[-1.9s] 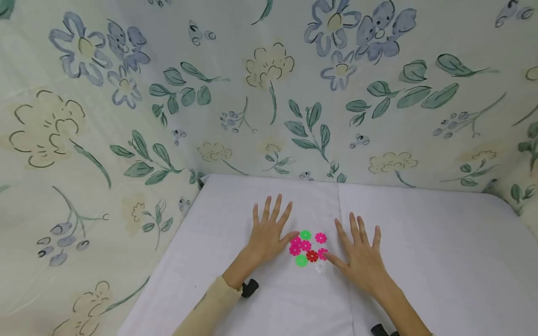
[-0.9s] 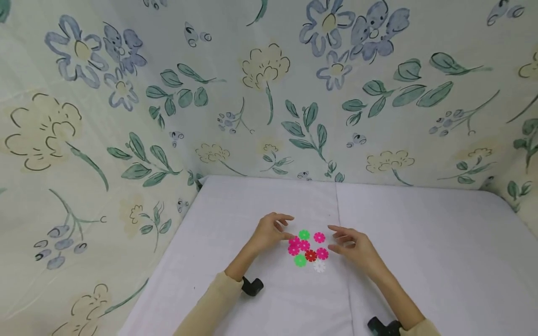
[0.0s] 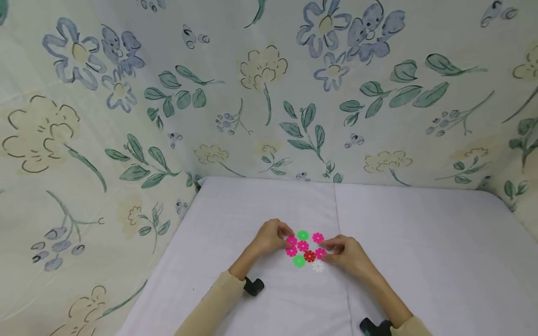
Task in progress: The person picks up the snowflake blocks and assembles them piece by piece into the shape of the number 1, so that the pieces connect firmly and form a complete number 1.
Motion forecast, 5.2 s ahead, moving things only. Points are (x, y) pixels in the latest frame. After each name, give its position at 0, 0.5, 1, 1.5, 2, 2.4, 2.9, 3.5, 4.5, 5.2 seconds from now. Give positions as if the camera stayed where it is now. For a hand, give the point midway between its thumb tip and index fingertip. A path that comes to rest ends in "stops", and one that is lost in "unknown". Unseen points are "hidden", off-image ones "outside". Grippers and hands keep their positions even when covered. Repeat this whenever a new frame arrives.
pink snowflake block: (292, 241) (290, 239) (291, 235) (298, 231) (301, 231) (301, 226) (302, 227) (291, 230) (288, 235) hidden
pink snowflake block: (320, 253) (323, 251) (322, 244) (316, 232) (312, 230) (311, 225) (311, 227) (301, 231) (296, 237) (298, 238)
left hand: (297, 243) (295, 240) (295, 235) (303, 232) (306, 232) (304, 226) (309, 229) (306, 234) (302, 238) (305, 239)
right hand: (326, 253) (329, 253) (329, 245) (324, 232) (319, 229) (320, 224) (319, 228) (319, 241) (319, 269) (323, 270)

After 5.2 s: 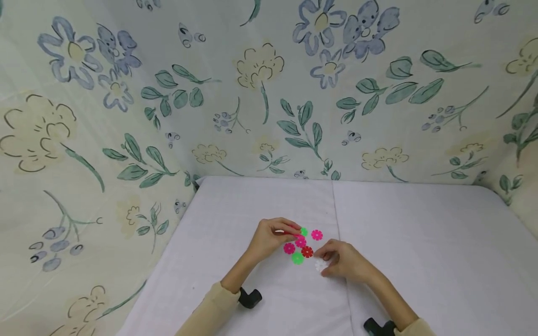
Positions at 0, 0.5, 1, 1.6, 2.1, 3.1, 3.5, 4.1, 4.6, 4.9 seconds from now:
pink snowflake block: hidden hidden hidden hidden hidden (294, 220) (293, 217) (290, 228) (284, 231) (280, 232)
pink snowflake block: (297, 235) (297, 235) (297, 235) (300, 230) (301, 228) (303, 227) (301, 225) (299, 229) (292, 230) (288, 232)
white snowflake block: (321, 265) (320, 265) (318, 259) (314, 232) (314, 228) (310, 225) (308, 223) (306, 229) (302, 231) (299, 233)
left hand: (304, 236) (304, 237) (304, 236) (305, 231) (306, 229) (305, 227) (304, 224) (304, 228) (306, 231) (305, 234)
right hand: (322, 267) (323, 268) (321, 257) (321, 230) (322, 227) (317, 225) (315, 224) (315, 229) stops

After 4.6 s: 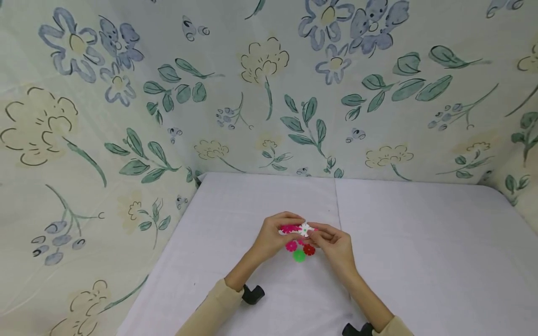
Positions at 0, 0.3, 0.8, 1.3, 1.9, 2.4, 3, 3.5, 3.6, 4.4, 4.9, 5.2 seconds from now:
pink snowflake block: (287, 229) (283, 230) (279, 230) (275, 230) (274, 230) (274, 232) (277, 230) (279, 228) (279, 229) (281, 227) hidden hidden
pink snowflake block: (295, 228) (291, 230) (287, 230) (283, 228) (282, 229) (283, 231) (286, 228) (288, 227) (289, 228) (290, 225) (290, 230) (286, 231)
white snowflake block: (305, 229) (302, 231) (297, 231) (293, 230) (293, 231) (293, 233) (297, 231) (299, 230) (300, 231) (300, 227) (297, 227) (294, 229)
red snowflake block: (309, 249) (309, 249) (309, 249) (309, 249) (309, 248) (316, 243) (308, 231) (309, 229) (309, 229) (308, 227) (308, 229) (306, 231)
left hand: (309, 229) (308, 232) (304, 232) (299, 231) (297, 232) (299, 234) (302, 232) (304, 232) (304, 232) stops
right hand: (314, 229) (315, 230) (322, 237) (317, 246) (314, 250) (319, 243) (316, 231) stops

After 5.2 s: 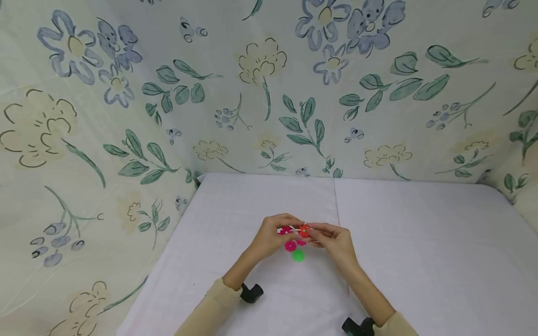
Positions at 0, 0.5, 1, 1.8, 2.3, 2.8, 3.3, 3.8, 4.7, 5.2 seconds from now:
white snowflake block: (293, 229) (287, 227) (285, 226) (284, 228) (285, 228) (285, 228) (285, 231) stops
red snowflake block: (304, 231) (299, 228) (297, 228) (297, 229) (297, 231) (297, 231) (297, 232) (298, 233) (293, 235) (291, 235)
pink snowflake block: (317, 232) (317, 232) (317, 232) (318, 232) (321, 234) (310, 229) (306, 231) (305, 232) (301, 237) (300, 237)
right hand: (313, 229) (322, 226) (328, 229) (324, 233) (326, 236) (316, 230) (313, 232) (313, 232) (309, 235) (308, 235)

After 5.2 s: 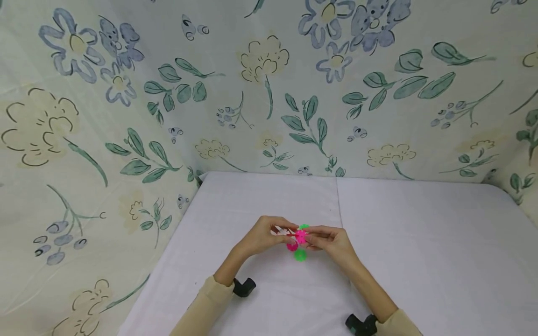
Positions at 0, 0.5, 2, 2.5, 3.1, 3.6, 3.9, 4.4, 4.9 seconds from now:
white snowflake block: (283, 231) (282, 230) (270, 226) (271, 227) (274, 227) stops
red snowflake block: (293, 234) (290, 231) (278, 229) (278, 230) (282, 229) stops
pink snowflake block: (302, 237) (300, 233) (285, 230) (287, 231) (290, 231) stops

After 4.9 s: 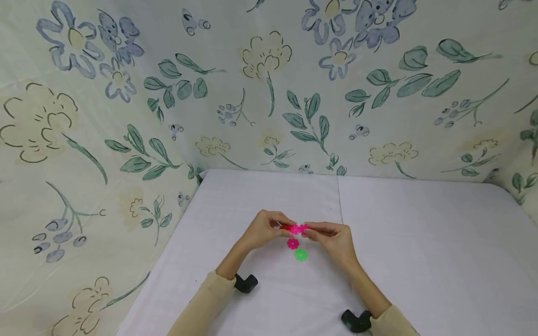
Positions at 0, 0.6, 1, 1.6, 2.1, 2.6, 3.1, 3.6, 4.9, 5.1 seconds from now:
red snowflake block: (286, 227) (288, 226) (286, 226) (283, 226) (281, 226) (273, 224) (272, 224) (273, 225) (277, 226) (277, 226)
pink snowflake block: (295, 229) (297, 229) (295, 228) (292, 227) (289, 228) (282, 224) (280, 225) (281, 227) (286, 227) (286, 228)
pink snowflake block: (303, 229) (305, 228) (304, 227) (300, 227) (297, 230) (289, 226) (288, 226) (289, 228) (292, 229) (292, 230)

